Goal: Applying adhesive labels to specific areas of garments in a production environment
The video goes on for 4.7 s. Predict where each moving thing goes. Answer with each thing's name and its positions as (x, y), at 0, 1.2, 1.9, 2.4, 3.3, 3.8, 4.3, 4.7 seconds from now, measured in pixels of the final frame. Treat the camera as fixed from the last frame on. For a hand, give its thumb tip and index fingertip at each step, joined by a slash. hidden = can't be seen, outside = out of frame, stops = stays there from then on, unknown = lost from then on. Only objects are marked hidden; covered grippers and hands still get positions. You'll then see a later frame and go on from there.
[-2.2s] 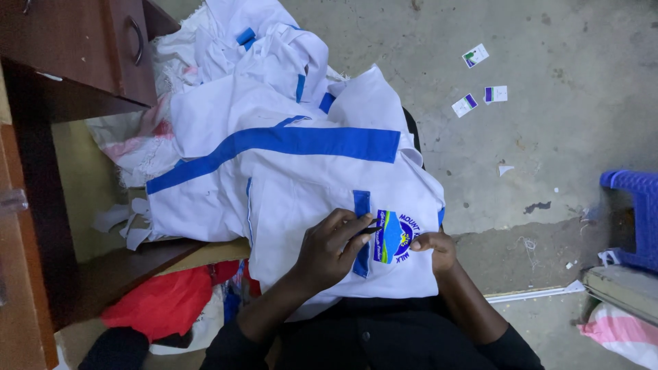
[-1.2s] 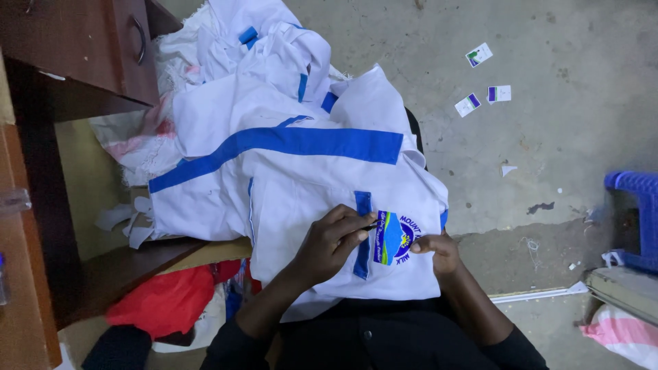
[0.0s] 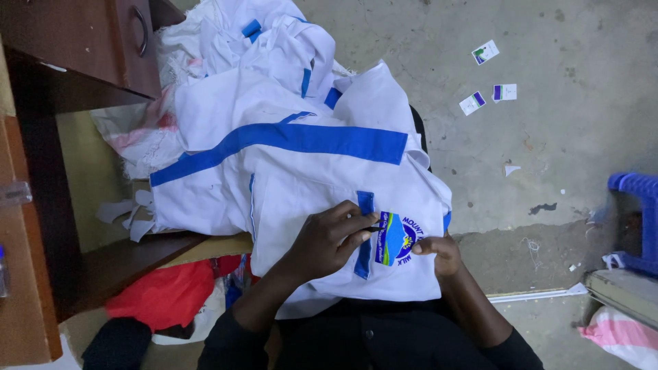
purple thread snips: (369, 229) (372, 221) (373, 251) (369, 248) stops
left hand: (367, 231)/(379, 219) (371, 223)/(379, 210) (371, 258)/(376, 238) (369, 254)/(373, 234) stops
right hand: (420, 258)/(408, 230) (423, 253)/(408, 231) (427, 236)/(411, 223) (425, 233)/(419, 229) (425, 232)/(416, 225) (432, 234)/(420, 222) (437, 232)/(426, 223) (436, 232)/(427, 227)

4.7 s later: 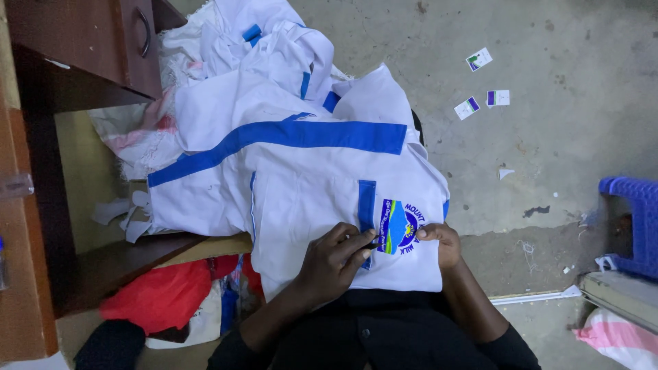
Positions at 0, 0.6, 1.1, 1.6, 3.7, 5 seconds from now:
white coat with blue trim and logo: (311, 180) (312, 181) (310, 181) (310, 180) (295, 196) (298, 179)
purple thread snips: (368, 246) (368, 245) (366, 245) (368, 245) (15, 315) (15, 315)
clear lighter with blue top: (2, 263) (2, 263) (2, 263) (2, 263) outside (333, 246)
left hand: (367, 251)/(376, 232) (367, 250)/(377, 230) (366, 248)/(376, 231) (369, 248)/(375, 228) (27, 231)/outside (343, 223)/(349, 245)
right hand: (434, 236)/(426, 231) (433, 234)/(425, 229) (429, 240)/(415, 227) (422, 234)/(408, 228) (442, 248)/(433, 200) (415, 238)/(409, 223)

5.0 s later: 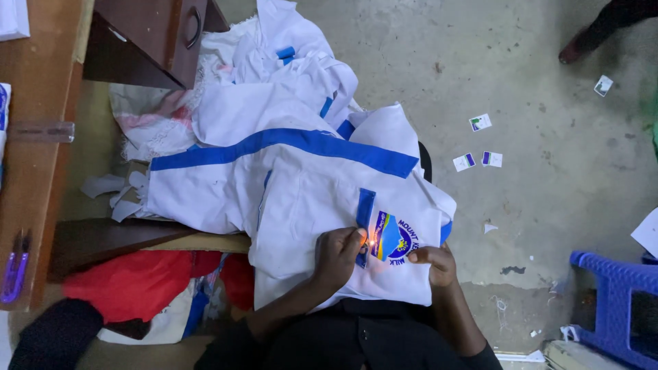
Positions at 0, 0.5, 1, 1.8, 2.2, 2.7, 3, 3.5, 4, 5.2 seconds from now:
clear lighter with blue top: (363, 245) (364, 245) (364, 232) (369, 233) (378, 242) (386, 246) (386, 243) (393, 250) (389, 233) (434, 230)
left hand: (360, 232)/(362, 255) (360, 229)/(362, 253) (362, 220)/(360, 245) (366, 220)/(361, 246) (374, 234)/(363, 258) (386, 241)/(372, 259) (385, 240)/(371, 259) (390, 246)/(379, 261) (387, 231)/(375, 249) (441, 250)/(441, 244)
right hand: (417, 262)/(414, 247) (416, 270)/(412, 238) (406, 279)/(403, 240) (407, 284)/(403, 247) (430, 253)/(414, 238) (434, 245)/(414, 227) (434, 241)/(412, 222) (438, 241)/(413, 225) (439, 238)/(412, 225) (427, 219)/(430, 225)

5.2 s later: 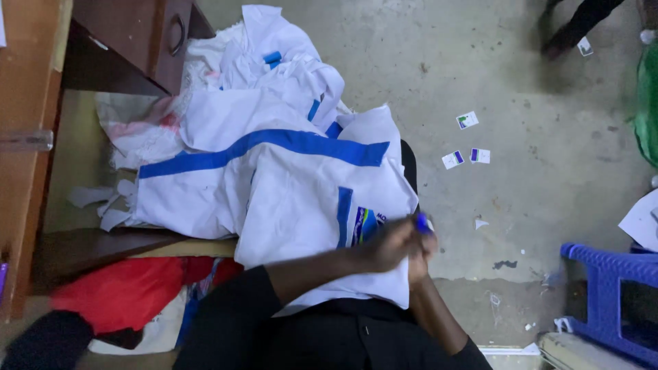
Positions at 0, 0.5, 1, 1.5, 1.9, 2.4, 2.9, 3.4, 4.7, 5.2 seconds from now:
white coat with blue trim and logo: (294, 190) (297, 192) (305, 198) (323, 196) (315, 194) (306, 200) (319, 196) stops
purple thread snips: (2, 277) (2, 277) (2, 277) (2, 277) outside (266, 220) (401, 265) stops
clear lighter with blue top: (422, 224) (383, 257) (210, 209) (15, 276) hidden hidden hidden hidden hidden hidden
left hand: (431, 243)/(432, 237) (380, 262)/(381, 251) (220, 210)/(211, 191) (22, 272)/outside (19, 268)/outside (250, 225)/(253, 211) (396, 272)/(405, 250) (396, 271)/(404, 250) (392, 266)/(402, 252) (389, 269)/(399, 250)
right hand: (419, 213)/(422, 219) (428, 220)/(394, 213) (411, 239)/(406, 223) (412, 228)/(422, 190) (420, 258)/(422, 221) (405, 242)/(404, 232) (407, 241)/(407, 233) (405, 241)/(406, 232) (401, 249)/(400, 242) (408, 241)/(406, 238)

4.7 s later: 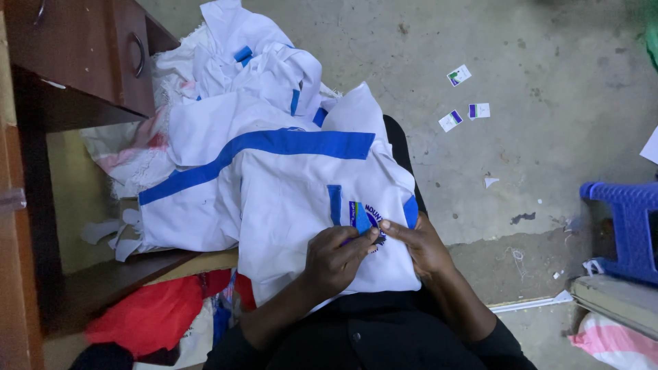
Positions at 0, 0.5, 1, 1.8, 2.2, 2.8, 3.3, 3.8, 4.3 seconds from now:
white coat with blue trim and logo: (291, 188) (292, 188) (291, 188) (289, 189) (294, 188) (286, 205) (302, 206) (314, 193) (293, 132)
purple thread snips: (370, 244) (370, 246) (369, 246) (357, 300) (332, 273) outside outside stops
left hand: (373, 246)/(380, 231) (370, 250)/(378, 230) (371, 250)/(378, 230) (375, 303)/(385, 284) (355, 275)/(363, 265) (13, 293)/outside (247, 239)/(222, 200) (280, 134)/(287, 117) (245, 182)/(232, 168)
right hand: (385, 227)/(384, 220) (388, 219)/(387, 216) (387, 222)/(388, 218) (395, 216)/(386, 211) (402, 224)/(394, 216) (403, 239)/(408, 215) (450, 271)/(424, 256) (420, 220)/(397, 205) (396, 221)/(390, 219)

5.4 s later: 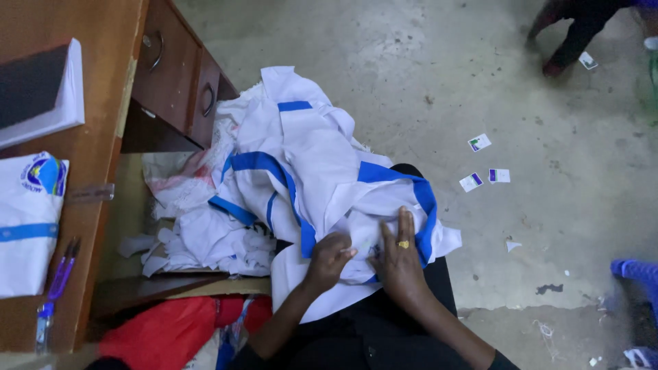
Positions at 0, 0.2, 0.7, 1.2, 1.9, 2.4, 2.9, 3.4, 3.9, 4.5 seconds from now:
left hand: (357, 252)/(353, 250) (358, 262)/(357, 265) (393, 262)/(390, 254) (364, 246)/(371, 250) (362, 284)/(350, 287) (361, 234)/(360, 225) (363, 235)/(364, 241) (361, 234)/(367, 222) (348, 256)/(347, 249) (349, 247)/(339, 245)
right hand: (372, 258)/(383, 218) (372, 249)/(394, 204) (388, 218)/(396, 225) (411, 190)/(410, 202) (405, 212)/(408, 210) (382, 230)/(395, 205) (375, 236)/(377, 208) (377, 219)/(374, 214) (368, 220)/(360, 203) (346, 237)/(344, 239)

